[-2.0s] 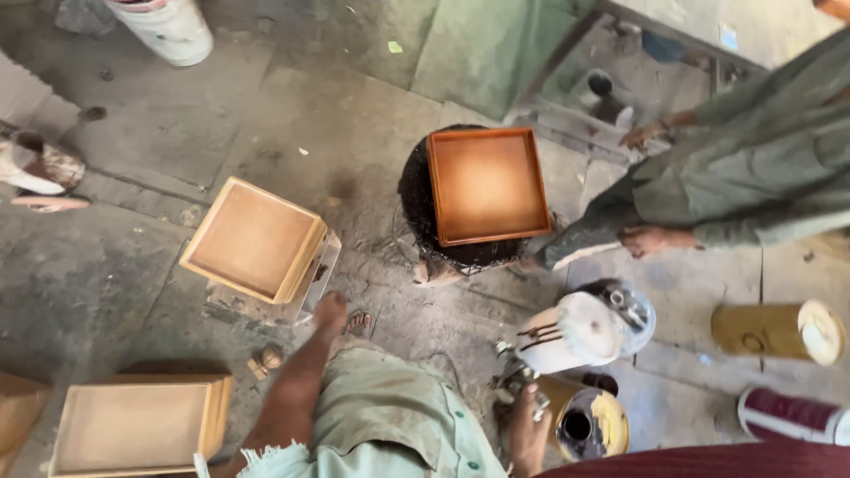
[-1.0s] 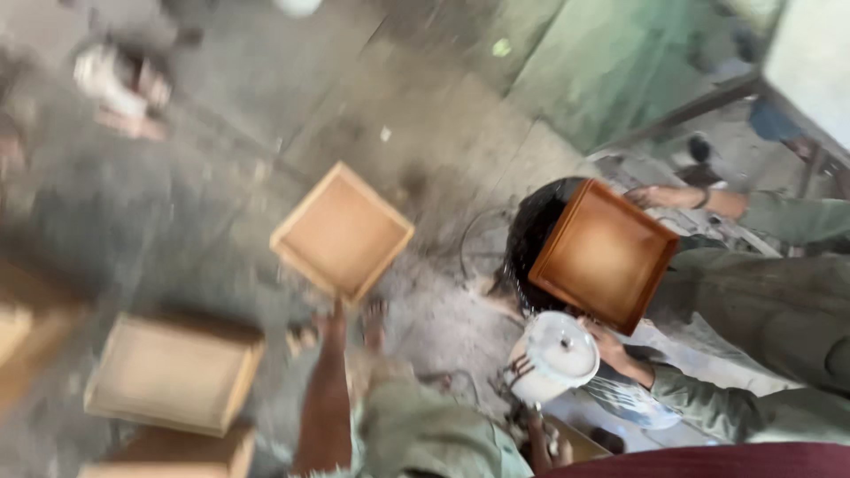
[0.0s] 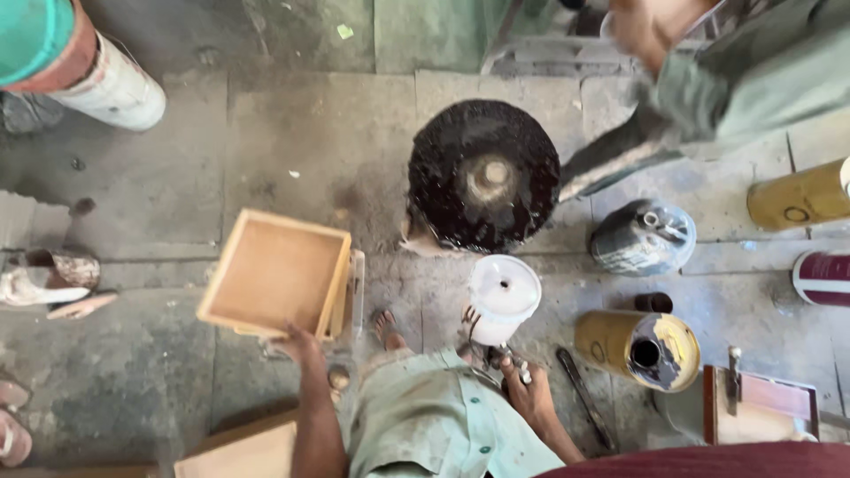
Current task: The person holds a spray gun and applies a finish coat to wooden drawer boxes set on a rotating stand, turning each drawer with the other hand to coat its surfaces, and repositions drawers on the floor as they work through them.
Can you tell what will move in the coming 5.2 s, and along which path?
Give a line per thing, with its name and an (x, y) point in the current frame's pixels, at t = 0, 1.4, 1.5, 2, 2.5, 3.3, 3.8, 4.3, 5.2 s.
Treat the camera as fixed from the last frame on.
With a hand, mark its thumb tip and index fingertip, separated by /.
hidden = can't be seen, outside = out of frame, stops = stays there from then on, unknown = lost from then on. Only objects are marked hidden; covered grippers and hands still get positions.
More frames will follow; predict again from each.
spray gun with white cup: (497, 329) (726, 420) (731, 419) (735, 388) (685, 368) (671, 247) (683, 233) (714, 250) (756, 258)
square wooden drawer box: (275, 274) (490, 186) (490, 186) (491, 189) (495, 188) (490, 172) (494, 170) (514, 160) (531, 149)
round black rotating stand: (483, 175) (472, 201) (471, 203) (469, 202) (472, 203) (470, 190) (475, 183) (490, 175) (505, 169)
left hand: (283, 309)/(262, 333) (420, 240)/(403, 227) (423, 244)/(407, 224) (434, 231)/(418, 208) (433, 252)/(421, 227) (458, 261)/(439, 237) (484, 272)/(473, 253) (453, 242)/(436, 219) (501, 256)/(472, 225)
right hand: (505, 361)/(508, 378) (719, 452)/(677, 418) (729, 451)/(683, 414) (738, 424)/(692, 395) (695, 406)/(651, 381) (691, 278)/(652, 278) (694, 262)/(655, 262) (718, 287)/(679, 291) (752, 303)/(701, 298)

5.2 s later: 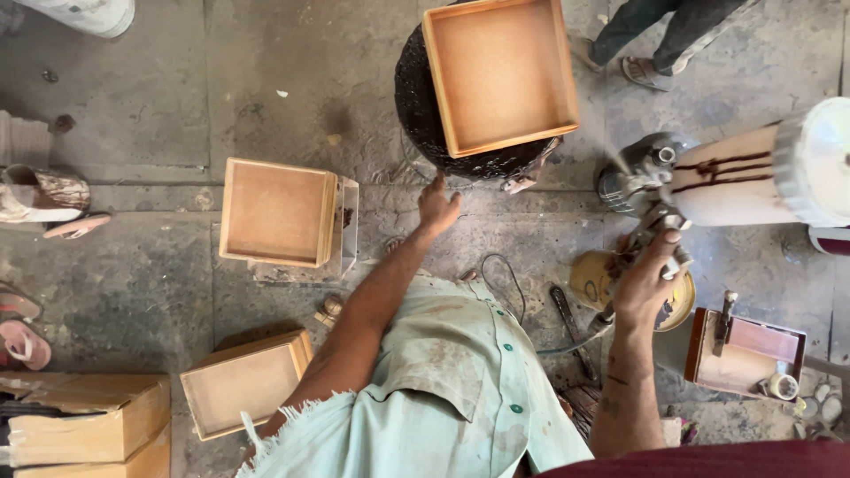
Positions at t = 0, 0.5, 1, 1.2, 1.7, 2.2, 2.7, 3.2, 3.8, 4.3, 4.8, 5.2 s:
spray gun with white cup: (691, 193) (689, 275) (649, 310) (611, 309) (717, 292) (673, 338) (630, 308) (712, 277) (638, 173) (660, 141) (690, 203) (660, 179)
square wooden drawer box: (501, 73) (484, 83) (470, 105) (465, 107) (464, 100) (473, 97) (486, 104) (474, 103) (466, 86) (470, 89) (481, 84) (480, 91)
round black rotating stand: (478, 96) (464, 105) (448, 117) (444, 120) (450, 119) (461, 118) (466, 121) (458, 121) (454, 114) (459, 112) (474, 107) (467, 109)
left hand: (464, 189)/(437, 155) (457, 199)/(428, 164) (442, 202)/(416, 164) (440, 203)/(417, 165) (466, 215)/(447, 174) (430, 193)/(408, 156) (460, 216)/(441, 175) (437, 193)/(415, 159) (451, 203)/(431, 164) (475, 210)/(469, 174) (472, 205)/(443, 169) (500, 217)/(467, 179)
right hand: (674, 237)/(637, 233) (685, 309)/(650, 282) (647, 344)/(615, 320) (617, 339)/(585, 319) (713, 331)/(703, 317) (665, 370)/(647, 352) (633, 347)/(598, 329) (707, 312)/(681, 299) (651, 206)/(612, 209) (667, 182)/(644, 172) (684, 240)/(654, 237) (657, 219)/(626, 221)

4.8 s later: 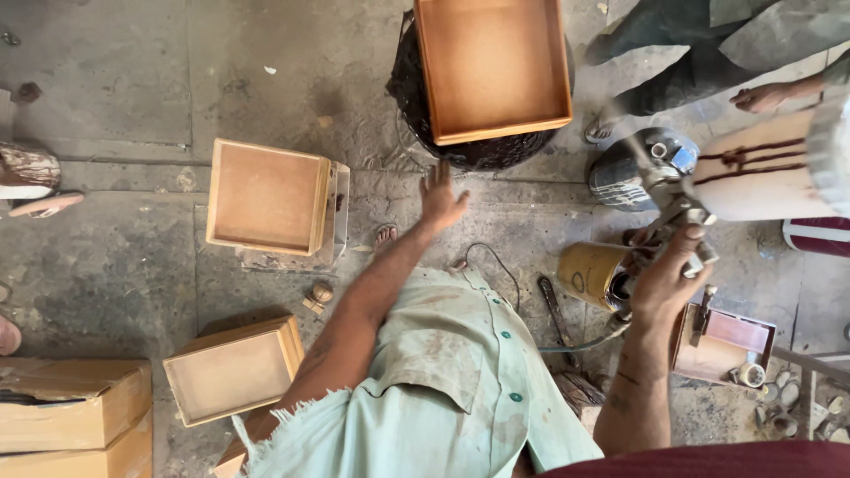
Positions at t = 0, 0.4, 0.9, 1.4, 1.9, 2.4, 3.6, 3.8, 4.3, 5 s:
spray gun with white cup: (704, 193) (677, 168) (718, 245) (628, 296) (657, 278) (622, 252) (483, 291) (464, 279) (375, 228) (492, 260)
square wooden drawer box: (493, 62) (490, 69) (479, 70) (453, 91) (460, 75) stops
square wooden drawer box: (264, 197) (264, 197) (264, 197) (264, 197) (264, 197) (264, 197) (255, 197) (247, 196) (239, 185) (336, 149)
round black rotating stand: (483, 86) (475, 88) (468, 91) (446, 105) (450, 94) stops
left hand: (472, 189)/(444, 151) (500, 202)/(468, 162) (485, 204)/(455, 160) (453, 213)/(428, 170) (362, 257)/(327, 243) (326, 281)/(324, 284) (300, 236)/(308, 250) (285, 233)/(292, 247) (254, 209)/(255, 225) (309, 199)/(304, 196)
right hand: (698, 230)/(663, 226) (674, 209)/(637, 209) (709, 288)/(709, 277) (628, 329)/(596, 306) (656, 314)/(628, 292) (584, 279)/(592, 266) (469, 323)/(487, 300) (458, 312)/(473, 294) (392, 267)/(397, 251) (482, 298)/(484, 296)

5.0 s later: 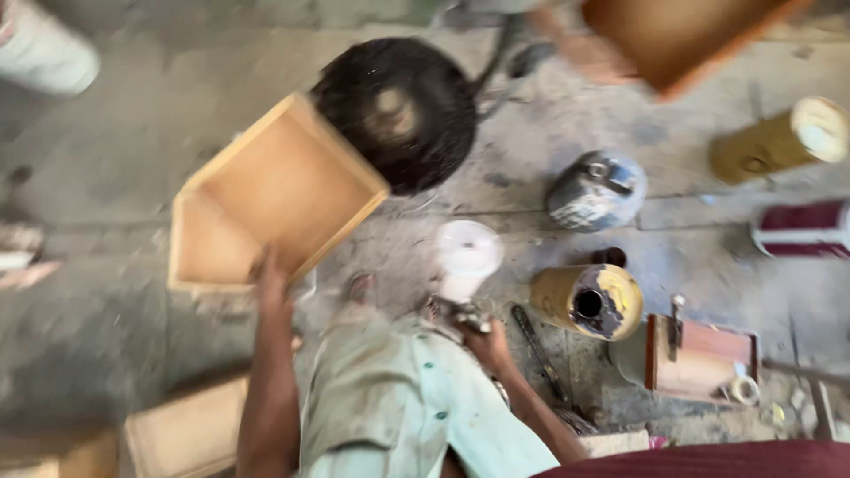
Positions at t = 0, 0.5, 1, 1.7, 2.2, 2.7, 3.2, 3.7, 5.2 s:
spray gun with white cup: (461, 285) (522, 332) (586, 340) (525, 294) (619, 261) (509, 170) (553, 149) (590, 163) (516, 310)
square wooden drawer box: (286, 186) (386, 107) (398, 126) (398, 126) (394, 118) (387, 101) (394, 103) (400, 97) (364, 132)
round black rotating stand: (394, 116) (394, 116) (394, 116) (394, 116) (391, 132) (383, 119) (385, 120) (390, 119) (360, 146)
left hand: (270, 241)/(269, 241) (355, 129)/(352, 127) (330, 168)/(328, 166) (356, 225)/(345, 212) (362, 185)/(338, 152) (368, 199)/(353, 167) (386, 207)/(375, 184) (420, 212)/(399, 185) (412, 235)/(410, 224)
right hand: (455, 326)/(457, 324) (490, 361)/(493, 360) (572, 372)/(553, 352) (522, 328)/(503, 320) (612, 294)/(617, 293) (512, 202)/(497, 213) (547, 190)/(545, 185) (583, 192)/(564, 206) (522, 336)/(497, 322)

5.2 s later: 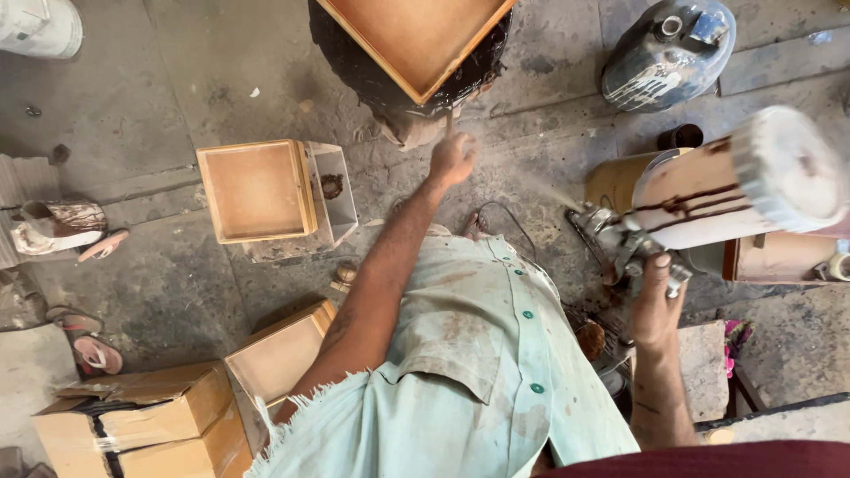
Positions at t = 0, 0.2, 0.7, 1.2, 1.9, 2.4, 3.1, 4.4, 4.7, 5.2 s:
spray gun with white cup: (653, 226) (723, 187) (756, 199) (700, 278) (624, 247) (751, 252) (679, 50) outside (757, 1) (758, 164)
square wooden drawer box: (416, 21) (418, 12) outside (432, 10) outside outside outside outside outside outside
round black rotating stand: (412, 42) (414, 33) (429, 22) (425, 28) (431, 22) (430, 17) outside outside outside (421, 4)
left hand: (484, 147)/(479, 134) (470, 150)/(463, 127) (406, 113)/(372, 81) (438, 145)/(416, 112) (426, 136)/(419, 132) (434, 140)/(429, 139) (475, 145)/(469, 142) (459, 129)/(416, 84) (460, 138)/(433, 99) (446, 142)/(424, 120)
right hand: (670, 259)/(622, 241) (736, 226)/(687, 199) (764, 244)/(720, 220) (701, 317)/(660, 328) (624, 287)/(582, 276) (749, 296)/(712, 278) (701, 103)/(637, 120) (690, 41)/(643, 70) (754, 58)/(715, 68) (758, 209)/(707, 190)

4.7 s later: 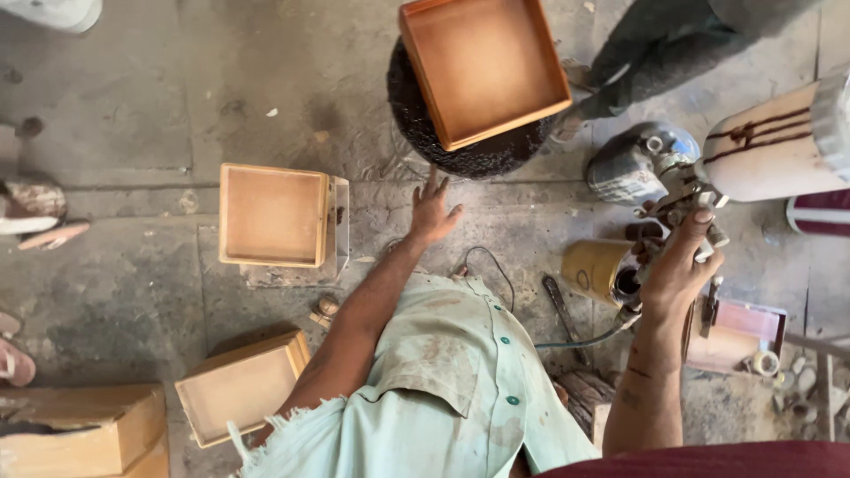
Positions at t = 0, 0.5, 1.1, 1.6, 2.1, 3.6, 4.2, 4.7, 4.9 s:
spray gun with white cup: (711, 179) (700, 284) (703, 259) (735, 241) (641, 298) (517, 289) (484, 314) (344, 255) (367, 256)
square wooden drawer box: (485, 64) (467, 76) (469, 95) (467, 89) (473, 70) (473, 70) hidden hidden hidden
square wooden drawer box: (272, 216) (272, 216) (272, 216) (272, 216) (272, 216) (272, 216) (266, 210) (238, 186) (266, 178)
round black rotating stand: (473, 96) (457, 97) (459, 106) (459, 103) (470, 84) stops
left hand: (464, 206)/(447, 169) (450, 206)/(433, 183) (464, 211)/(447, 190) (461, 202)/(452, 189) (328, 306)/(336, 313) (304, 253)/(306, 265) (295, 238)/(306, 244) (275, 222)/(289, 221) (293, 225)/(302, 220)
right hand: (708, 218)/(678, 210) (699, 318)/(662, 294) (712, 299)/(668, 276) (742, 283)/(729, 263) (650, 331)/(618, 318) (513, 342)/(509, 330) (462, 357)/(469, 352) (390, 297)/(389, 267) (414, 293)/(413, 264)

